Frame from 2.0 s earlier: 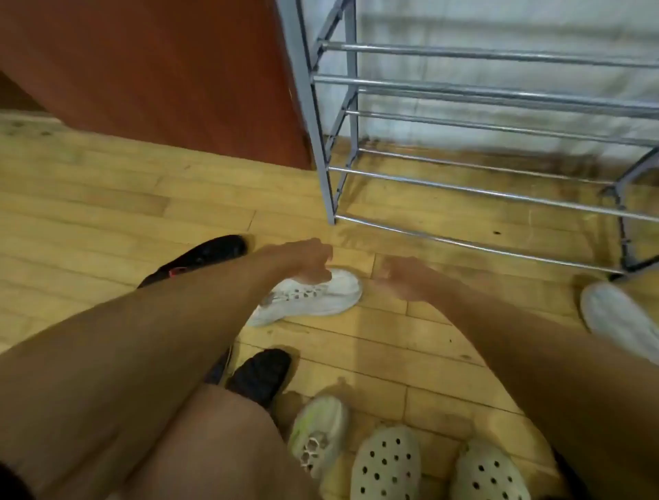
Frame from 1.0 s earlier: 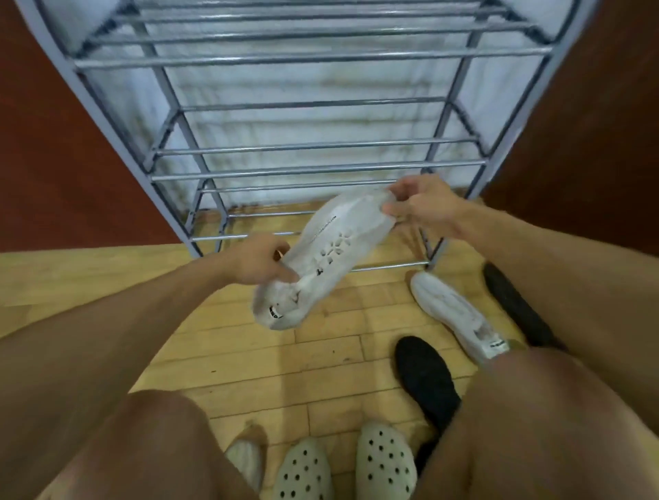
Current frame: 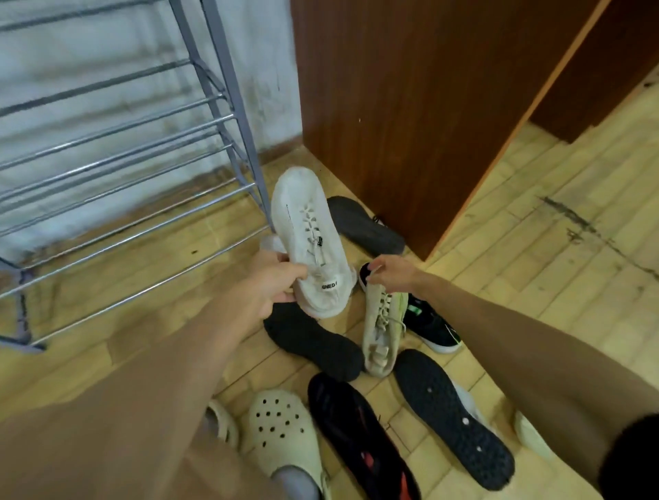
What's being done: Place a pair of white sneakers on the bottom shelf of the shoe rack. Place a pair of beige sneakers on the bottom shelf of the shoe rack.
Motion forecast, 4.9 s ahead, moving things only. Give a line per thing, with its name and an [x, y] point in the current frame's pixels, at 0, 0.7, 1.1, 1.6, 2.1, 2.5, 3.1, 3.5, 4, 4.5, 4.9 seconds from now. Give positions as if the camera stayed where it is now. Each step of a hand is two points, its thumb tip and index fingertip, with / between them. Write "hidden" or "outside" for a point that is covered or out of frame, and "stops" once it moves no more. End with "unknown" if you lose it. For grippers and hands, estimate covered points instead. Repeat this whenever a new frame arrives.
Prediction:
white sneaker: [311, 242] [278, 268] [277, 319] [240, 284] [200, 231] [203, 220] stops
white sneaker: [274, 245] [319, 266] [304, 273] [296, 258] [234, 211] [233, 204] [237, 208] stops
beige sneaker: [384, 325] [384, 325] [384, 325] [384, 325] [384, 325] [384, 325] [384, 325] [384, 325] [386, 311] [382, 310] [361, 241]
left hand: [307, 275]/[308, 260] [267, 293]/[274, 279] [262, 337]/[262, 339] [225, 325]/[220, 310] [200, 258]/[193, 253] [198, 239]/[199, 236] [230, 241]/[229, 246] [289, 306]/[294, 298] [322, 343]/[328, 335] [358, 321]/[358, 296] [322, 277]/[323, 259]
right hand: [366, 277]/[368, 269] [337, 275]/[342, 251] [331, 298]/[344, 280] [321, 279]/[325, 272] [250, 239]/[259, 235] [242, 225]/[254, 221] [282, 252]/[287, 249] [345, 288]/[346, 280] [377, 353]/[393, 351] [382, 354]/[399, 340] [388, 288]/[388, 274]

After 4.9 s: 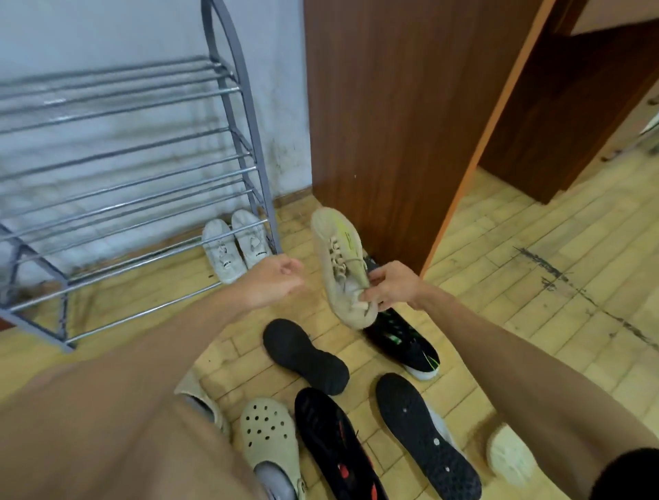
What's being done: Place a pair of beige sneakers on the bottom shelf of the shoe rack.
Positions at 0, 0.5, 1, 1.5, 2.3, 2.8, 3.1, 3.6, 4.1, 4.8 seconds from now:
beige sneaker: [344, 267] outside outside outside outside outside outside [18, 359] [107, 322] [111, 302]
beige sneaker: hidden hidden outside outside outside outside outside outside [24, 349] [55, 314]
left hand: [305, 280]/[309, 271] outside outside outside outside outside outside outside [70, 402]/[63, 402] [79, 344]/[75, 346]
right hand: [361, 302]/[364, 294] [40, 134]/[29, 101] outside outside outside/[15, 466] outside/[18, 465] outside [59, 371]/[70, 359] [133, 332]/[143, 326] [131, 325]/[140, 318]

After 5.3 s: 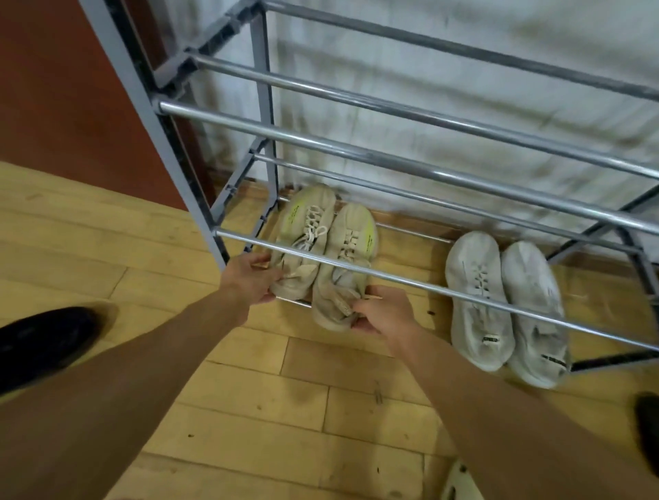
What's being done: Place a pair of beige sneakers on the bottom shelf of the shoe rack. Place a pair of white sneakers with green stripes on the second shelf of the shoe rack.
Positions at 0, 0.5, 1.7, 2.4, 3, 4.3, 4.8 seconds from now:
beige sneaker: [303, 241] [290, 250] stops
left hand: [289, 268]/[275, 257] [269, 284]/[266, 276] outside outside unknown
right hand: [349, 307]/[349, 292] [344, 311]/[338, 309] outside outside unknown

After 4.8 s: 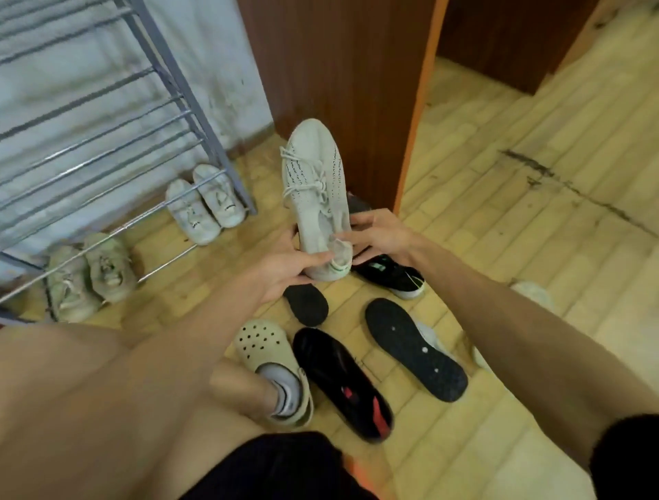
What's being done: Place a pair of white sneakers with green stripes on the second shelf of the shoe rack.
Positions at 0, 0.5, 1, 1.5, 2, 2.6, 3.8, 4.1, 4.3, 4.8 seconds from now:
white sneaker with green stripes: [319, 199] [391, 251] [348, 293] [306, 264] [293, 269] [292, 280] [137, 186] [136, 170] [148, 174] [152, 176]
white sneaker with green stripes: [416, 348] [416, 348] [413, 347] [378, 265] [365, 292] [358, 291] [192, 174] [180, 160] [186, 160] [187, 158]
left hand: [335, 259]/[314, 227] [391, 300]/[397, 287] [357, 335]/[357, 324] [333, 305]/[318, 291] [315, 313]/[299, 299] [301, 321]/[283, 306] [146, 208]/[141, 207] [136, 189]/[138, 185] [142, 185]/[145, 181] [162, 196]/[170, 200]
right hand: [333, 238]/[334, 227] [447, 332]/[444, 326] [439, 377]/[441, 344] [412, 306]/[413, 269] [397, 315]/[392, 296] [385, 329]/[396, 311] [211, 187]/[220, 185] [193, 172]/[206, 173] [196, 167]/[210, 168] [229, 191]/[231, 190]

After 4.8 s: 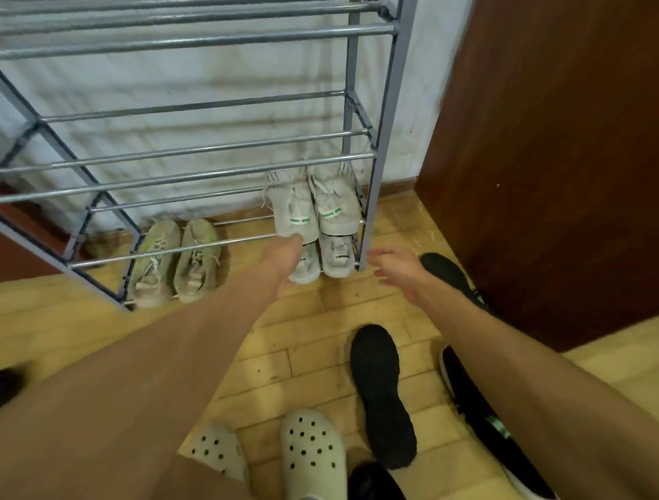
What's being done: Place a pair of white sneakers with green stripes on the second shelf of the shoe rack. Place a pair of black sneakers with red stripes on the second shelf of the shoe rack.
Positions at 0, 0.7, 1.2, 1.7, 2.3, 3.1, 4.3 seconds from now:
black sneaker with red stripes: [375, 482] [375, 482] outside [459, 499] [383, 234] outside [106, 407]
left hand: [300, 237]/[302, 240] outside outside outside [358, 363]/[314, 277] outside outside
right hand: [368, 256]/[367, 252] outside outside outside [484, 402]/[471, 357] outside [41, 457]/[50, 450]

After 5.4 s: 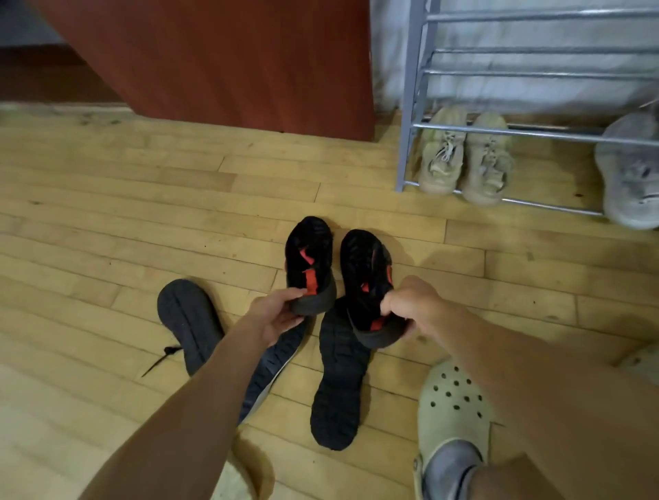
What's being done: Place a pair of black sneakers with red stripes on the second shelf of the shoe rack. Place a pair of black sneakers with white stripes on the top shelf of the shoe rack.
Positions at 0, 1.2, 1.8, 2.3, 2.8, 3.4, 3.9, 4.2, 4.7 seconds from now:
black sneaker with red stripes: [371, 287] [614, 121] [546, 73] [556, 64] [541, 90] stops
black sneaker with red stripes: [310, 264] [496, 106] [475, 77] [469, 84] stops
black sneaker with white stripes: [340, 379] [340, 379] [340, 379] [340, 379] [340, 379] [340, 379] [340, 369] [308, 377] [317, 375]
left hand: [305, 296]/[306, 296] [492, 145]/[478, 148] [463, 105]/[447, 102] [431, 110]/[419, 102] [303, 292]/[304, 273] [311, 432]/[299, 412] [351, 434]/[323, 407] [296, 453]/[303, 441] [312, 429]/[311, 419]
right hand: [382, 313]/[388, 307] [631, 169]/[631, 169] [550, 106]/[542, 109] [561, 106]/[547, 109] [343, 281]/[339, 279] [358, 378]/[360, 362] [385, 357]/[379, 355] [379, 365]/[372, 360] [396, 365]/[387, 363]

